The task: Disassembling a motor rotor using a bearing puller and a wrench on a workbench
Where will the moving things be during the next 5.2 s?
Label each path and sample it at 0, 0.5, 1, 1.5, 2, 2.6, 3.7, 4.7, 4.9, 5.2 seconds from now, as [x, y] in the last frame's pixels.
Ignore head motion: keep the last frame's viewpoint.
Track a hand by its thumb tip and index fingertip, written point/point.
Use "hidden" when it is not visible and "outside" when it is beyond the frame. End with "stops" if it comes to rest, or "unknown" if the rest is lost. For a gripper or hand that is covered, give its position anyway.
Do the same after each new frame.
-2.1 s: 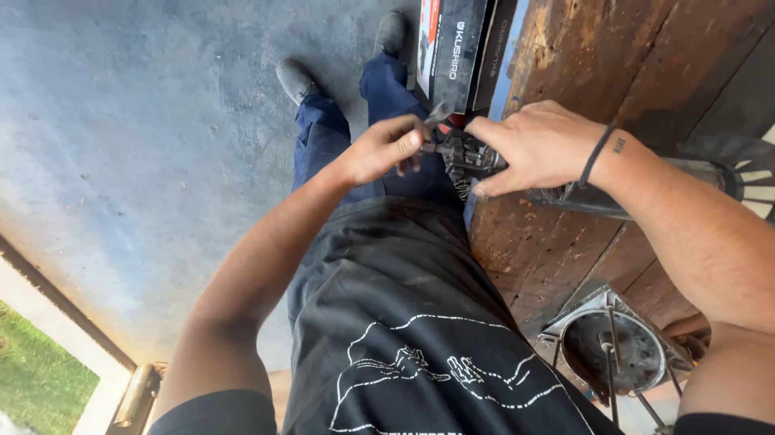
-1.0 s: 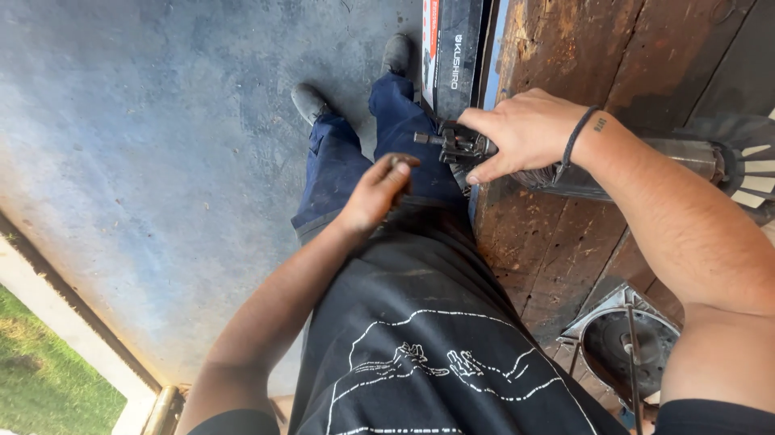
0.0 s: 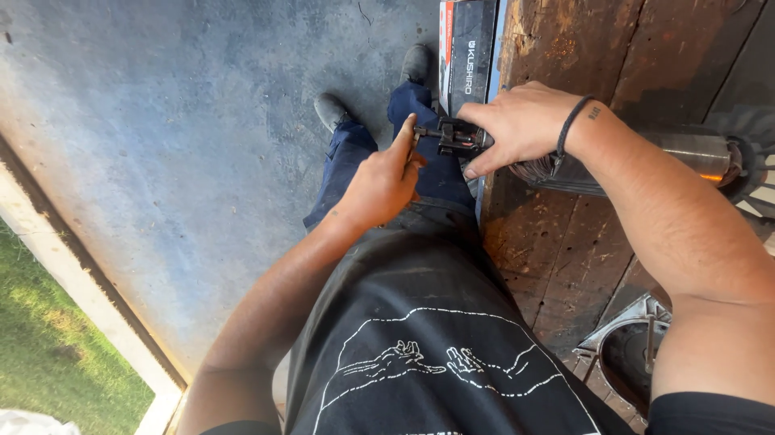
silver combination wrench: [413, 145] [414, 144] [421, 143] [423, 134] [427, 132] stops
black bearing puller: [455, 137] [455, 137] [457, 139] [457, 135] [447, 130] [451, 127] [451, 133] [447, 120] [439, 123] [448, 127]
motor rotor with fan: [648, 161] [646, 162] [649, 164] [630, 166] [628, 135] [587, 121] [613, 88] [577, 103] [598, 70] [621, 74]
left hand: [409, 167]/[415, 117] [420, 149]/[423, 127] [437, 140]/[434, 131] [448, 117]/[454, 111] [446, 135]/[449, 110] [450, 136]/[450, 115] [449, 141]/[438, 129] [440, 143]/[441, 115] [432, 145]/[439, 118] [435, 140]/[440, 123]
right hand: [468, 177]/[482, 127] [467, 178]/[482, 127] [472, 177]/[486, 130] [478, 166]/[469, 125] [441, 155]/[463, 119] [456, 158]/[468, 162] [465, 144]/[455, 110] [445, 133]/[439, 109] [441, 158]/[428, 76] [469, 139]/[440, 88]

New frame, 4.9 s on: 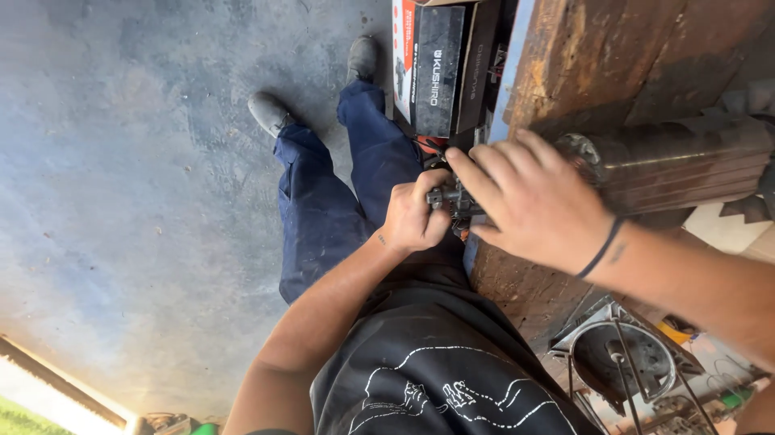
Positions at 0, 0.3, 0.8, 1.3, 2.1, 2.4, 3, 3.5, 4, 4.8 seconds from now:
black bearing puller: [463, 202] [467, 198] [464, 196] [487, 195] [471, 201] [467, 200] [464, 195] [474, 190] [478, 199] [494, 187]
motor rotor with fan: [660, 169] [671, 164] [660, 145] [603, 201] [675, 165] [669, 147] [666, 154] [670, 144] [672, 159] [640, 191]
left hand: [439, 206]/[447, 177] [442, 200]/[448, 182] [443, 198]/[446, 182] [436, 192]/[436, 178] [437, 193]/[435, 185] [433, 193]/[436, 183] [444, 190]/[447, 184] [441, 195]/[442, 180] stops
right hand: [464, 236]/[450, 151] [490, 209]/[455, 154] [475, 215]/[471, 183] [466, 218]/[484, 174] [490, 176]/[472, 156] [510, 208]/[466, 170] [484, 200]/[495, 187] [478, 205]/[486, 165] [502, 182]/[465, 157] [492, 199]/[489, 186]

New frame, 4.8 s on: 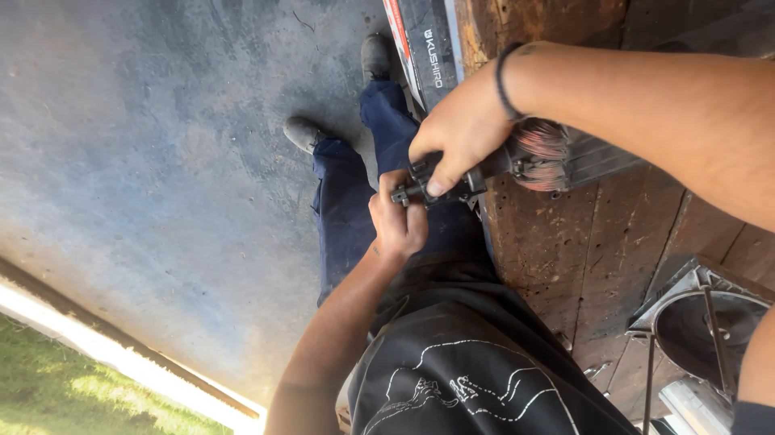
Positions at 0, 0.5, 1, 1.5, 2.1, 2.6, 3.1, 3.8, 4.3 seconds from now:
silver combination wrench: [401, 197] [398, 200] [401, 200] [398, 200] [400, 198] [395, 192] [382, 198] [339, 156] [367, 188]
motor rotor with fan: [612, 151] [695, 80] [667, 100] [641, 111] [630, 115] [626, 115] [603, 117] [595, 113] [594, 115]
left hand: [411, 197]/[408, 179] [411, 200]/[407, 182] [421, 204]/[415, 181] [411, 204]/[412, 185] [410, 213]/[412, 154] [399, 207]/[412, 189] [397, 213]/[405, 195] [385, 209]/[396, 193] [386, 216]/[393, 200]
right hand: [435, 197]/[442, 179] [422, 209]/[415, 117] [472, 161]/[479, 127] [476, 196]/[484, 141] [476, 204]/[494, 150] [476, 204]/[498, 154] [471, 205]/[498, 152] [472, 206]/[486, 146] [476, 201]/[486, 147]

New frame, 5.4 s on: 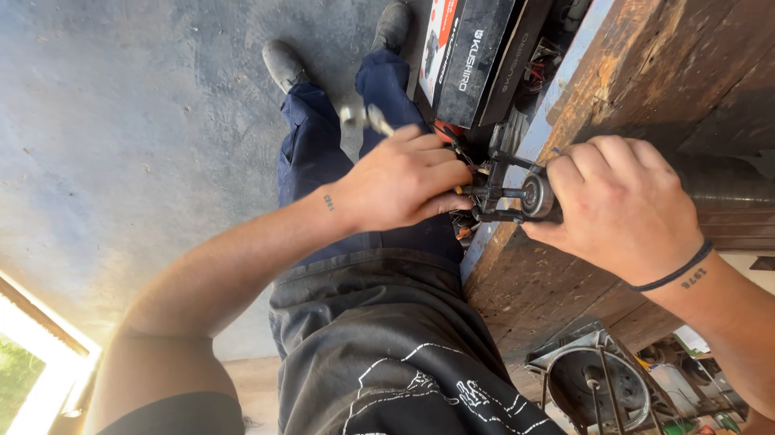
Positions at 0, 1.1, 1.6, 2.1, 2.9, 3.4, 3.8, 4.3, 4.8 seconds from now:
silver combination wrench: [394, 135] [383, 152] [393, 183] [412, 183] [402, 178] [386, 153] [405, 181] [388, 159] [385, 151]
left hand: [472, 208]/[458, 184] [464, 178]/[483, 172] [456, 195]/[446, 191] [467, 181]/[458, 207] [466, 198]/[453, 187] [458, 180]/[469, 181] [465, 194]/[455, 194] [468, 208]/[467, 167] [473, 200]/[449, 189]

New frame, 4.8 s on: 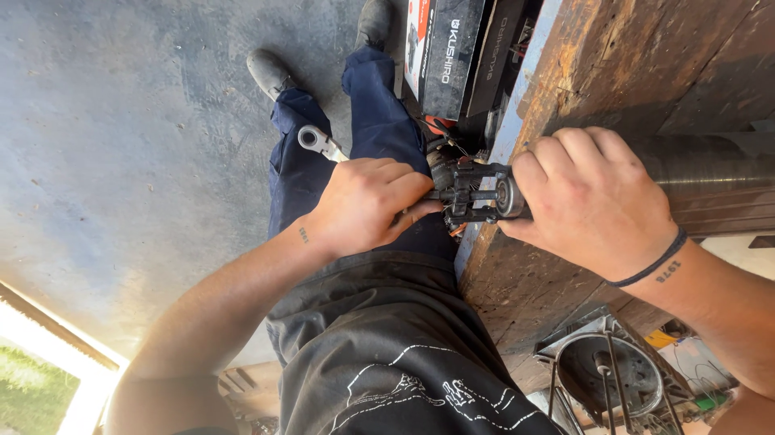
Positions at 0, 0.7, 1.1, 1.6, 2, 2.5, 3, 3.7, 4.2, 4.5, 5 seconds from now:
silver combination wrench: [348, 164] [376, 240] [418, 234] [420, 224] [415, 233] [413, 218] [433, 216] [434, 213] [435, 229] [439, 228] [432, 209]
motor rotor with fan: [678, 182] [677, 186] [676, 187] [678, 180] [679, 181] [680, 188] [697, 190] [691, 192] [698, 191] [706, 191] [706, 199]
left hand: [441, 206]/[417, 196] [385, 248]/[391, 246] [415, 236]/[447, 233] [434, 234]/[448, 222] [420, 248]/[431, 208] [410, 240]/[411, 187] [432, 230]/[422, 253] [439, 226]/[421, 237] [431, 247]/[430, 266] [437, 239]/[430, 255] [445, 227]/[440, 179]
right hand: [504, 225]/[540, 178] [502, 228]/[541, 181] [483, 228]/[547, 182] [499, 222]/[545, 180] [506, 224]/[547, 183] [506, 225]/[554, 185] [511, 216]/[555, 181] [510, 215]/[555, 178] [510, 214]/[563, 181] [512, 216]/[565, 184] [510, 221]/[561, 181]

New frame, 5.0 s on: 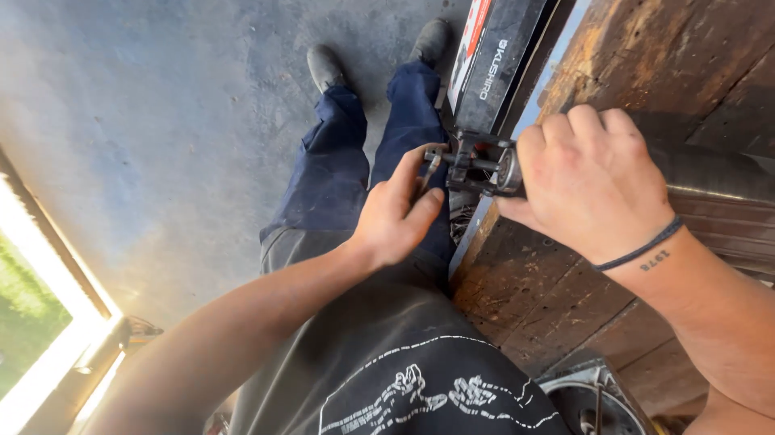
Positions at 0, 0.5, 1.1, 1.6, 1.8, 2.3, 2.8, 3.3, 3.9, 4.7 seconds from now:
silver combination wrench: [426, 176] [426, 181] [424, 182] [417, 173] [418, 169] [418, 170] [426, 174] [432, 184] [445, 180] [441, 174]
black bearing puller: [475, 163] [474, 167] [450, 163] [455, 158] [450, 156] [459, 159] [460, 163] [468, 172] [459, 169] [473, 164]
motor rotor with fan: [690, 203] [676, 194] [615, 179] [587, 178] [575, 173] [625, 180] [641, 180] [634, 209] [643, 183] [646, 204]
left hand: [434, 194]/[440, 150] [462, 198]/[452, 146] [444, 190]/[450, 145] [437, 185]/[445, 143] [437, 183]/[444, 142] [440, 184]/[446, 145] [446, 197]/[453, 139] [467, 211]/[469, 134] [475, 206]/[469, 137] [470, 185]/[457, 160]
right hand: [499, 206]/[552, 166] [491, 203]/[544, 166] [459, 159]/[460, 119] [452, 182]/[483, 130] [434, 183]/[486, 131] [460, 193]/[511, 135] [442, 193]/[516, 158] [481, 221]/[523, 168] [457, 155]/[468, 128] [475, 194]/[492, 192]

